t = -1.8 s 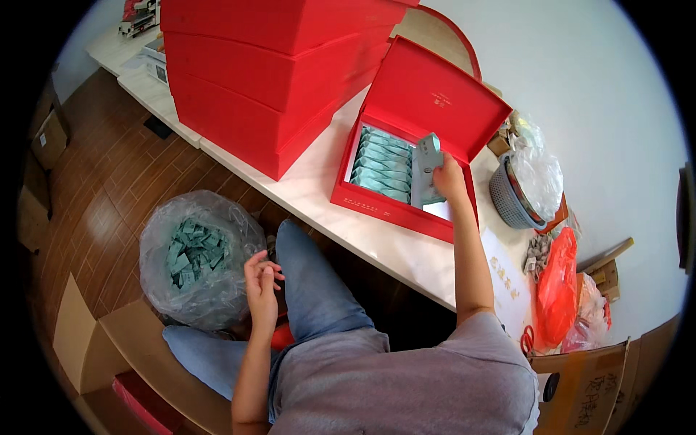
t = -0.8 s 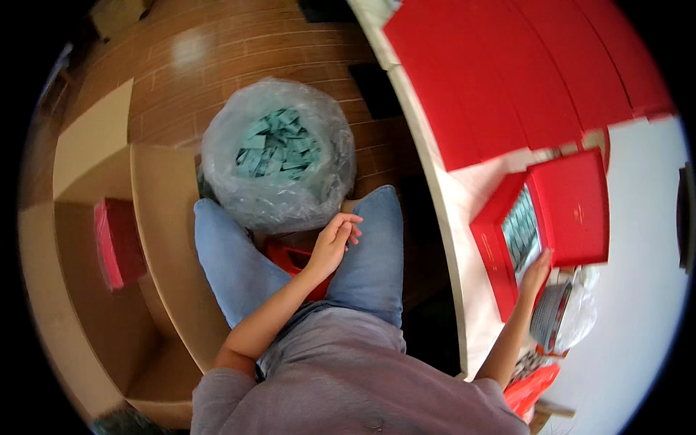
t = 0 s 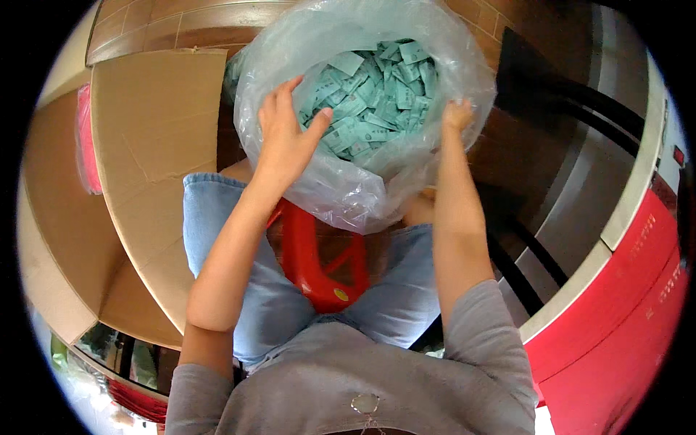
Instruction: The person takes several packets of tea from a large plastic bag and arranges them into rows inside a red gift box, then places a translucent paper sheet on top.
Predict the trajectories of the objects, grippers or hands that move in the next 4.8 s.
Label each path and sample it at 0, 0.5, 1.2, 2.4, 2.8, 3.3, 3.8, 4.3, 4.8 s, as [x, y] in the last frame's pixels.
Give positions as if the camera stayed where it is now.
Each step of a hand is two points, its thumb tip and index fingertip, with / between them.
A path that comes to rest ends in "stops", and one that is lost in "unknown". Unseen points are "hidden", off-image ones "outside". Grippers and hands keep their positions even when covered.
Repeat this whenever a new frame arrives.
large clear plastic bag of tea packets: [364, 109] [332, 124] [353, 118] stops
bunch of teal tea packets: hidden hidden hidden hidden [357, 135] [343, 153] [271, 103] [281, 118] [280, 102]
left hand: [319, 111]/[291, 77] [263, 96]/[240, 76] [294, 91]/[294, 81] [301, 97]/[302, 88] [320, 97]/[340, 109] [340, 110]/[342, 118] [261, 78]/[266, 80] [273, 89]/[268, 96] [296, 81]/[265, 87]
right hand: [443, 98]/[451, 100] [409, 146]/[400, 145] [354, 125]/[380, 114] [353, 129]/[371, 111] [347, 152]/[364, 130] [365, 159]/[342, 131] [324, 123]/[349, 105] [351, 137]/[352, 125] [341, 131]/[344, 118]

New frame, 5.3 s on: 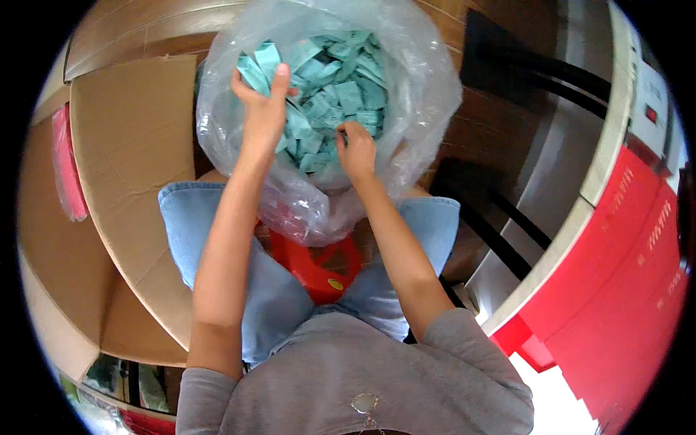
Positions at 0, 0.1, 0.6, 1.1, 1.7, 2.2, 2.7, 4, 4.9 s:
bunch of teal tea packets: [272, 89] [280, 86] [369, 246] [423, 321] [411, 373] [441, 378] [503, 364] hidden hidden
left hand: [287, 64]/[243, 72] [300, 65]/[254, 62] [395, 262]/[360, 186] [408, 342]/[412, 288] [406, 357]/[426, 319] [426, 377]/[439, 326] [469, 374]/[478, 363] [337, 242]/[347, 228] [282, 60]/[264, 49]
right hand: [339, 137]/[341, 130] [363, 143]/[368, 135] [433, 258]/[417, 229] [405, 346]/[423, 316] [383, 393]/[400, 412] [419, 408]/[453, 395] [494, 369]/[501, 369] [390, 231]/[392, 224] [308, 87]/[323, 87]

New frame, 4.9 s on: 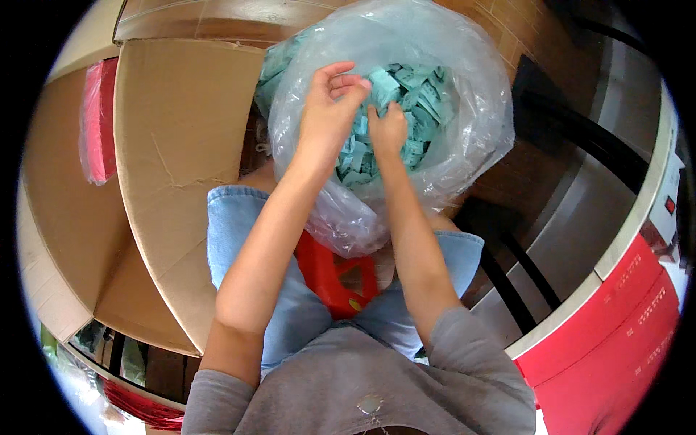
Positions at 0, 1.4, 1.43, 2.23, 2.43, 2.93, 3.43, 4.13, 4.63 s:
bunch of teal tea packets: hidden [405, 155] [402, 147] [376, 113] [370, 116] [359, 110] [397, 134] [427, 192] [410, 152]
left hand: [375, 87]/[352, 65] [424, 136]/[423, 123] [420, 126]/[417, 111] [356, 76]/[382, 98] [341, 78]/[381, 104] [306, 79]/[364, 95] [398, 89]/[421, 119] [456, 168]/[459, 181] [414, 119]/[402, 128]
right hand: [373, 108]/[386, 112] [459, 156]/[453, 141] [461, 159]/[452, 143] [390, 173]/[411, 162] [385, 188]/[396, 188] [389, 179]/[409, 167] [429, 156]/[454, 121] [348, 137]/[340, 116] [439, 171]/[436, 165]

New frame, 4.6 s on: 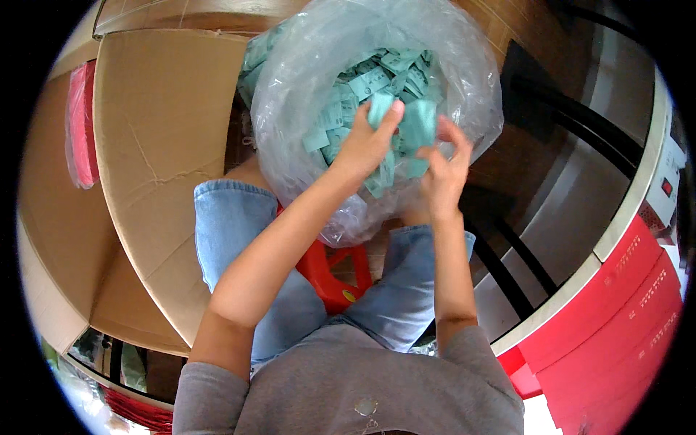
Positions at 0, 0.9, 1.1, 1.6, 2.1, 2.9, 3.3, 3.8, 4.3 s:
bunch of teal tea packets: [394, 136] [340, 90] [328, 76] [368, 157] [428, 321] [480, 384] [483, 351] [488, 378] hidden
left hand: [395, 101]/[384, 112] [353, 79]/[356, 85] [338, 55]/[355, 64] [390, 177]/[382, 145] [450, 365]/[457, 327] [447, 394]/[466, 386] [444, 378]/[456, 370] [450, 363]/[461, 352] [363, 223]/[372, 206]
right hand: [424, 153]/[421, 147] [344, 122]/[346, 114] [322, 134]/[328, 127] [482, 281]/[488, 284] [479, 388]/[477, 369] [473, 390]/[480, 391] [474, 353]/[496, 361] [489, 383]/[504, 391] [434, 208]/[438, 196]

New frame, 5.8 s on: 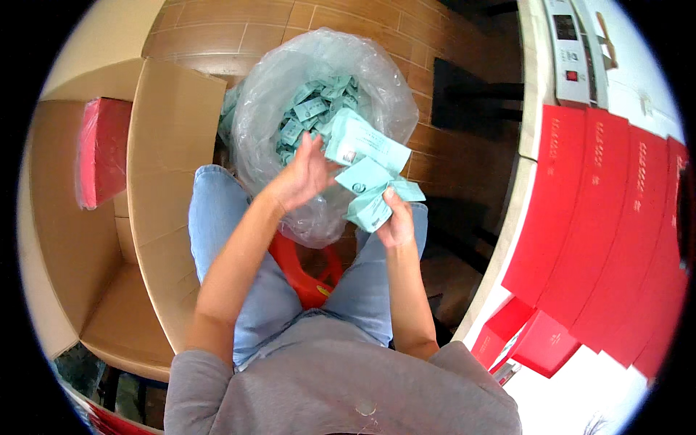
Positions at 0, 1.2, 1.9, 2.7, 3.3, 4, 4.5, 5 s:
bunch of teal tea packets: [372, 174] [361, 328] [373, 344] [354, 345] [290, 310] [307, 300] [338, 322] [347, 313]
left hand: [303, 129]/[341, 132] [374, 337]/[361, 258] [385, 381]/[376, 275] [360, 366]/[360, 312] [301, 321]/[291, 265] [320, 300]/[313, 267] [357, 323]/[338, 269] [353, 327]/[338, 269]
right hand: [386, 189]/[378, 170] [380, 331]/[371, 311] [389, 342]/[367, 327] [368, 338]/[355, 322] [370, 340]/[374, 331] [383, 315]/[364, 305] [360, 302]/[357, 284] [366, 308]/[339, 287]

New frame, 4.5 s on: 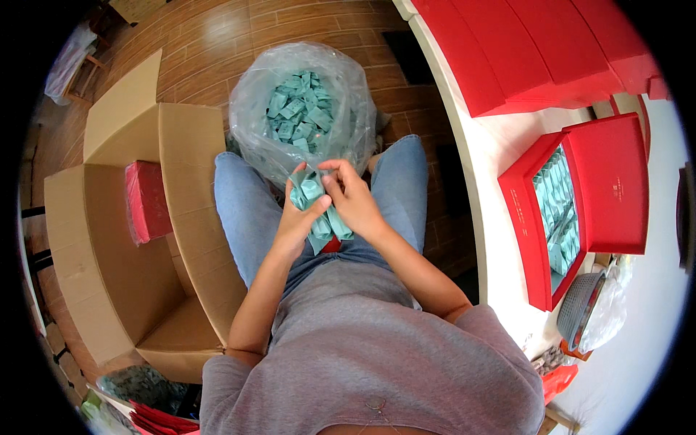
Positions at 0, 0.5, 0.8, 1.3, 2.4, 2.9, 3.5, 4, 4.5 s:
bunch of teal tea packets: [320, 211] [321, 195] [322, 199] [327, 218] [341, 246] [324, 214] [311, 219] [332, 220] [537, 223]
left hand: [328, 197]/[306, 166] [313, 188]/[294, 153] [307, 180]/[299, 161] [334, 199]/[330, 179] [362, 263]/[328, 208] [340, 224]/[321, 194] [287, 179]/[338, 186] [304, 174]/[338, 182] [467, 220]/[472, 185]
right hand: [324, 176]/[323, 169] [334, 182]/[318, 186] [334, 186]/[318, 191] [344, 186]/[342, 169] [340, 236]/[337, 222] [336, 214]/[330, 201] [331, 202]/[341, 157] [346, 177]/[345, 159] [522, 246]/[543, 232]

